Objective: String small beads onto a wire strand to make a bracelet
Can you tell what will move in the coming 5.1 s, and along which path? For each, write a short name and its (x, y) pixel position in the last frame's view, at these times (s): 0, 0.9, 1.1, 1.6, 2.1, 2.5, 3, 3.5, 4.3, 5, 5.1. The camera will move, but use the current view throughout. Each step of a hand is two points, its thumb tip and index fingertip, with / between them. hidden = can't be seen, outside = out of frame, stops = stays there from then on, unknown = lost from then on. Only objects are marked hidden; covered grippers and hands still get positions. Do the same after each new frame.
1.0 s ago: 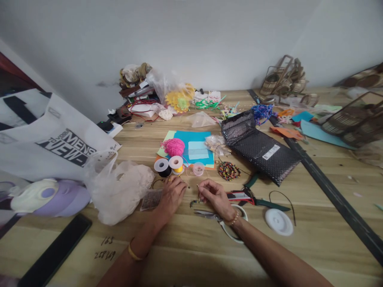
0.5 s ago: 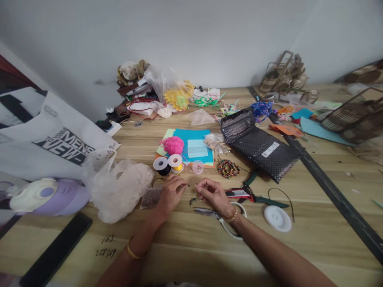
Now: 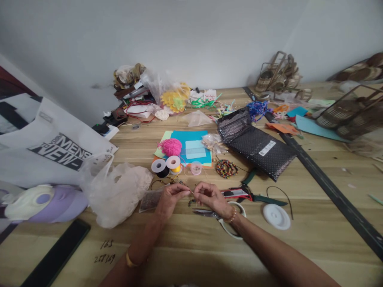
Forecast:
left hand: (191, 193)/(189, 191) (191, 194)/(190, 193) (191, 195)/(190, 194) (192, 196)/(190, 196) (191, 192)/(188, 197) (192, 192)/(188, 197) (191, 192)/(189, 196) (191, 194)/(191, 196) (182, 194)/(182, 196) (190, 196)/(189, 199) (190, 196)/(189, 198)

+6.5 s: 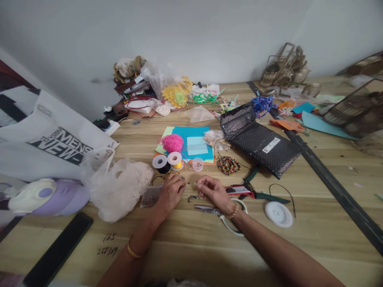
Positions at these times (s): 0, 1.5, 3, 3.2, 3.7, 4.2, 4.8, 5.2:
left hand: (185, 185)/(189, 187) (191, 188)/(189, 188) (193, 192)/(191, 190) (193, 192)/(191, 191) stops
right hand: (196, 184)/(199, 189) (196, 190)/(196, 193) (194, 190)/(196, 193) (194, 191)/(195, 193) (194, 191)/(195, 193) (193, 190)/(196, 193) (192, 192)/(193, 190) (192, 197)/(194, 197)

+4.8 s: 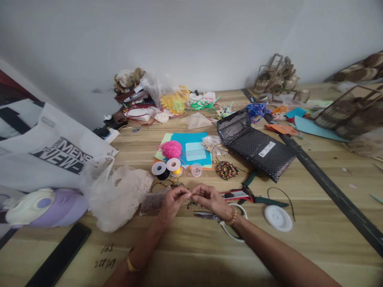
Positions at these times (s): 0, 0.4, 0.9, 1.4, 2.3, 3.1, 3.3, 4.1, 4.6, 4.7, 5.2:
left hand: (191, 194)/(190, 198) (191, 195)/(190, 200) (178, 192)/(178, 195) (180, 186)/(178, 190) (196, 213)/(196, 210) (190, 200)/(187, 199) (192, 201)/(189, 200) (190, 203)/(191, 200) (199, 210)/(200, 199) (200, 210)/(199, 205) (194, 201)/(194, 206)
right hand: (192, 198)/(192, 196) (191, 203)/(193, 203) (192, 207)/(189, 203) (198, 199)/(199, 201) (206, 197)/(205, 197) (191, 209)/(195, 213) (191, 212)/(194, 213) (190, 212)/(192, 213) (192, 206)/(195, 205) (193, 204)/(196, 203) (193, 201)/(191, 200)

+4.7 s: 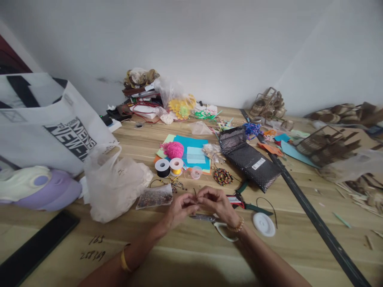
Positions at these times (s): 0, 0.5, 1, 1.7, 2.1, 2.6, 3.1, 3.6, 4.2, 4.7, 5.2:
thin bracelet strand with small beads: (197, 202) (195, 198) (196, 200) (199, 195) stops
small dark bead: hidden hidden hidden hidden hidden hidden hidden hidden (187, 183) (192, 191) (193, 192)
left hand: (201, 208)/(199, 204) (196, 199)/(195, 204) (199, 204)/(198, 207) (181, 186)/(186, 187) (179, 187)/(184, 188) (182, 186)/(183, 189) (181, 187)/(183, 188) (182, 185)/(184, 188) (185, 184)/(188, 185) (191, 191)/(193, 193) (190, 193)/(192, 194)
right hand: (198, 199)/(199, 201) (197, 198)/(192, 197) (197, 196)/(196, 199) (199, 192)/(198, 196) (195, 187)/(197, 192) (198, 184)/(198, 190) (197, 186)/(198, 191) (195, 189)/(197, 193) (196, 187)/(196, 192) (196, 189)/(195, 192) (195, 191)/(193, 194)

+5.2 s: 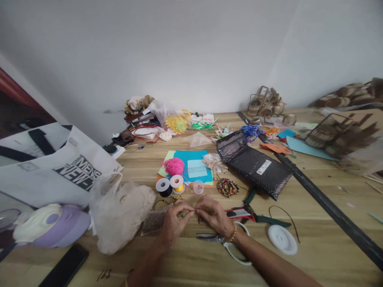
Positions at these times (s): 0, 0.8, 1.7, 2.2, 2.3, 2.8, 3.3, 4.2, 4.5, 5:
left hand: (192, 212)/(194, 213) (191, 210)/(191, 210) (192, 211)/(193, 209) (193, 211)/(192, 209) (192, 211)/(193, 210) (192, 212)/(192, 210) (197, 218)/(194, 214) (195, 214)/(194, 213) (195, 214)/(193, 215) (189, 211)/(188, 210)

